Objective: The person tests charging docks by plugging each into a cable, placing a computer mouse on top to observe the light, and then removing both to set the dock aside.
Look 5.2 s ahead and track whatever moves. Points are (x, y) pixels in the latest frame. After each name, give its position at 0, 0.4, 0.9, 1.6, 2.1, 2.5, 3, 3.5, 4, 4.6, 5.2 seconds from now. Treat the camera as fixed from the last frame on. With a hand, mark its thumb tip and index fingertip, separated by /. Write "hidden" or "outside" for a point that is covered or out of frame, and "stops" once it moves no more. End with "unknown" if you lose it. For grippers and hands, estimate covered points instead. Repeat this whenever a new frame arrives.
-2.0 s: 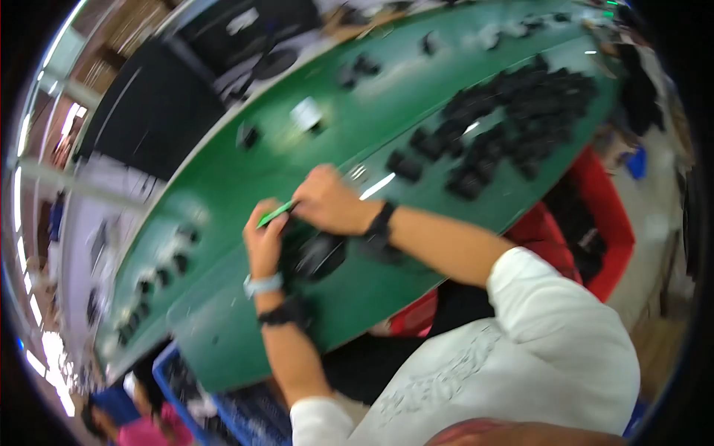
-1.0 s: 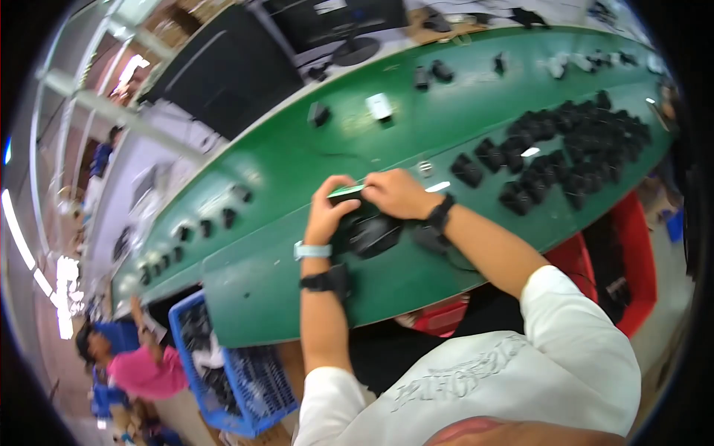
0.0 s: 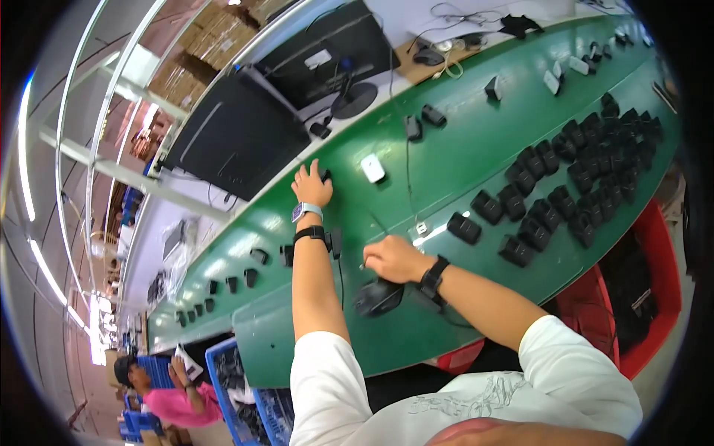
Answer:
black charging dock: (325, 175) (328, 177) (321, 255) (340, 274) (348, 273) (347, 271) (325, 259) (320, 259) (336, 253) (339, 258) (340, 270)
black computer mouse: (378, 295) (378, 295) (378, 295) (378, 295) (378, 295) (378, 295) (378, 295) (372, 274) (368, 227) (359, 241) (355, 249)
thin black charging cable: (374, 214) (378, 202) (359, 215) (364, 205) (359, 213) (352, 213) (340, 207) (305, 210) (313, 217) (304, 229) (300, 231)
left hand: (328, 181)/(313, 159) (331, 184)/(318, 170) (332, 254)/(317, 239) (350, 273)/(356, 253) (359, 262)/(363, 250) (362, 264)/(362, 248) (346, 247)/(338, 234) (328, 235)/(328, 231) (354, 246)/(343, 228) (364, 259)/(349, 238) (363, 263)/(352, 239)
right hand: (368, 260)/(370, 263) (370, 255)/(372, 258) (368, 244)/(369, 240) (372, 258)/(374, 253) (377, 255)/(378, 252) (378, 250)/(381, 250) (376, 245)/(367, 225) (396, 268)/(370, 249) (377, 232)/(369, 208) (367, 257)/(359, 222) (362, 267)/(352, 232)

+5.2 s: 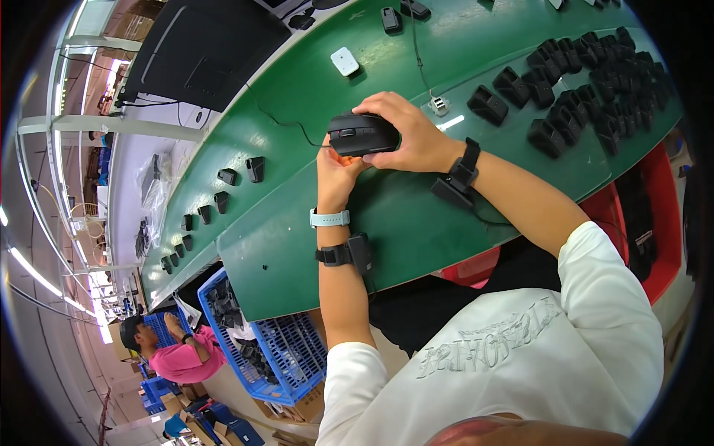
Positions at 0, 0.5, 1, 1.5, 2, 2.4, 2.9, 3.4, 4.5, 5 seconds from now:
black charging dock: (348, 158) (319, 140) (346, 148) (348, 154) (350, 154) (357, 152) (360, 151) (310, 133) (268, 148) (268, 148)
black charging dock: (345, 62) (345, 62) (345, 62) (345, 62) (345, 62) (345, 62) (345, 62) (345, 62) (353, 133) (350, 138)
black computer mouse: (363, 134) (377, 177) (393, 183) stops
thin black charging cable: (288, 124) (305, 98) (340, 90) (344, 93) (358, 92) (367, 93) (371, 93) (378, 92) (366, 84) (359, 88)
left hand: (369, 156)/(353, 128) (312, 135)/(317, 131) (360, 133)/(358, 132) (365, 139)/(362, 136) (361, 144)/(356, 141) (361, 145)/(358, 142) (373, 159)/(359, 138) (318, 134)/(308, 133) (325, 130)/(343, 129) (332, 130)/(349, 131)
right hand: (372, 157)/(358, 112) (393, 187)/(365, 163) (381, 133)/(376, 115) (383, 137)/(384, 130) (376, 143)/(378, 136) (379, 143)/(382, 137) (378, 144)/(380, 137) (372, 128)/(378, 120) (371, 127)/(373, 125) (374, 132)/(375, 128)

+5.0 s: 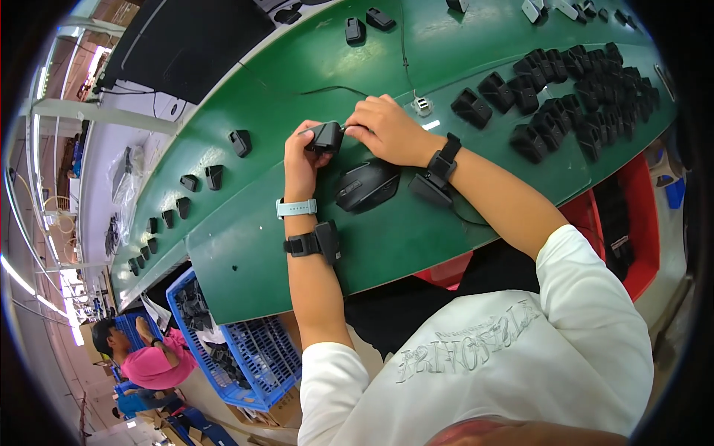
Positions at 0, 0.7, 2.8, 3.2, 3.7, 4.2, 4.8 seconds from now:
black computer mouse: (367, 186) (367, 186) (344, 127) (341, 139) stops
thin black charging cable: (337, 87) (338, 85) (274, 115) (271, 117) (272, 119) (267, 121) (267, 121)
left hand: (307, 129)/(324, 130) (320, 131)/(332, 130) (355, 145)/(346, 128) (348, 141)/(339, 122) (344, 137)/(342, 124) (344, 136)/(342, 125) (340, 137)/(336, 122)
right hand: (350, 133)/(351, 129) (356, 130)/(358, 127) (351, 151)/(339, 103) (350, 157)/(334, 112) (349, 157)/(334, 110) (345, 159)/(329, 109) (345, 158)/(327, 109)

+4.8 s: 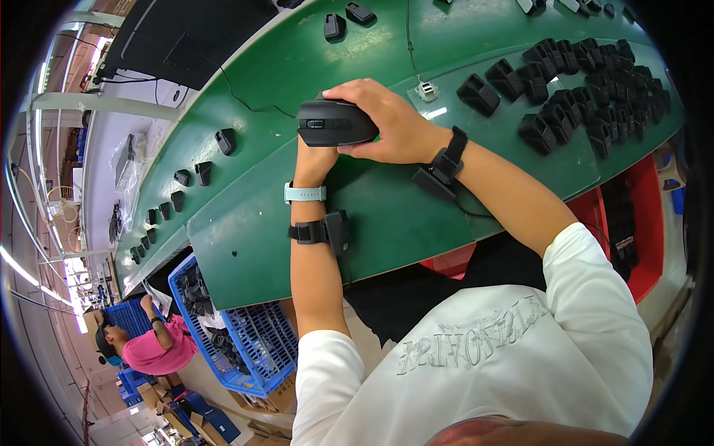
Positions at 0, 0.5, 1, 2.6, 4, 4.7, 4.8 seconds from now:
black charging dock: hidden (329, 135) (314, 105) (314, 130) (324, 136) (226, 128) (235, 147)
black computer mouse: (336, 123) (341, 109) (369, 71) (366, 180) stops
thin black charging cable: (266, 107) (267, 110) (273, 68) (326, 77) (334, 93) (354, 75) (356, 74)
left hand: (341, 123)/(337, 108) (358, 134)/(344, 110) (331, 112)/(312, 95) (322, 129)/(318, 117) (332, 136)/(327, 118) (238, 114)/(222, 125) (267, 77)/(250, 72)
right hand: (345, 145)/(325, 94) (346, 141)/(335, 82) (362, 77)/(369, 56) (337, 132)/(332, 118) (357, 122)/(360, 117) (353, 144)/(355, 142) (359, 147)/(361, 145)

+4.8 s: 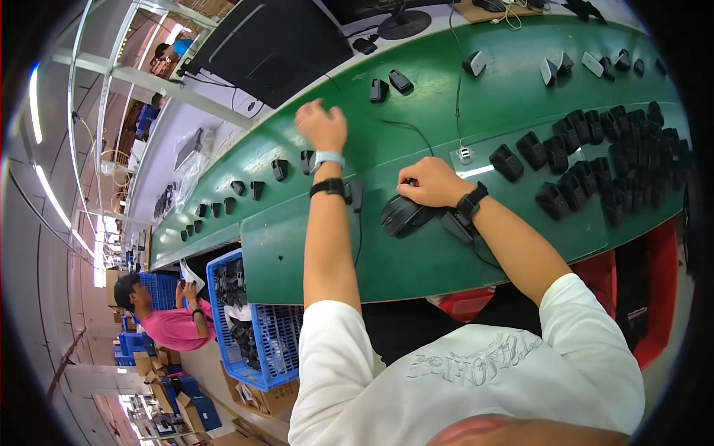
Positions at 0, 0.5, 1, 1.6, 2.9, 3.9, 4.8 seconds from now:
black charging dock: (378, 90) (369, 89) (360, 160) (377, 170) (382, 161) (392, 164) (382, 176)
black computer mouse: (406, 215) (406, 215) (406, 215) (406, 215) (422, 140) (419, 141) (400, 158)
thin black charging cable: (409, 126) (401, 132) (387, 127) (395, 125) (359, 124) (358, 129) (345, 140)
left hand: (336, 111)/(322, 103) (380, 98)/(364, 83) (381, 163)/(367, 137) (386, 174)/(391, 150) (402, 152)/(391, 134) (404, 160)/(393, 143) (408, 173)/(396, 148)
right hand: (402, 188)/(405, 187) (397, 188)/(400, 186) (402, 155)/(403, 152) (404, 162)/(409, 160) (422, 139)/(423, 122) (429, 136)/(413, 124) (404, 177)/(402, 133)

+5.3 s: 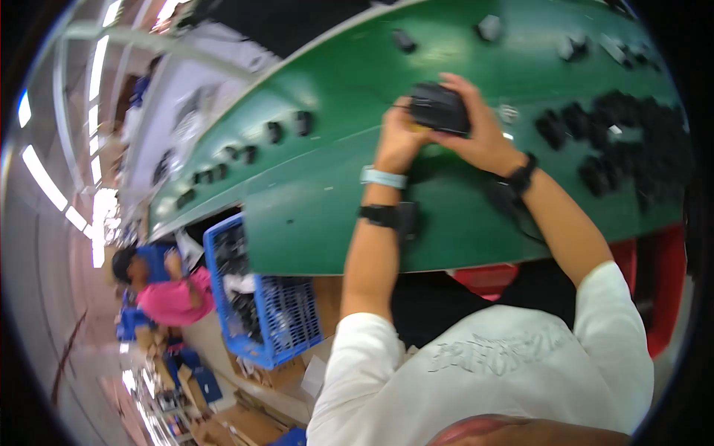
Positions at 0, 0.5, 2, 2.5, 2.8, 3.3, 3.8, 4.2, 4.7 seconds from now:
black charging dock: (415, 125) (398, 102) (430, 126) (430, 124) (419, 121) (325, 109) hidden hidden hidden
black charging dock: (404, 41) (404, 41) (404, 41) (404, 41) (404, 41) (404, 41) (409, 39) (413, 48) (451, 100)
black computer mouse: (438, 109) (442, 167) (446, 174) stops
thin black charging cable: (383, 73) (392, 58) (422, 76) (433, 78) (439, 77) (434, 83) (455, 84) (452, 82) (441, 79)
left hand: (441, 133)/(428, 101) (402, 95)/(400, 89) (444, 122)/(436, 115) (445, 132)/(437, 115) (430, 138)/(425, 109) (334, 103)/(318, 103) (402, 48)/(377, 32) (406, 63)/(381, 43) (443, 115)/(425, 84)
right hand: (439, 135)/(445, 79) (460, 176)/(435, 138) (457, 120)/(459, 114) (455, 123)/(458, 120) (445, 119)/(449, 116) (441, 117)/(444, 114) (447, 131)/(446, 129) (447, 130)/(446, 127) (458, 132)/(461, 131)

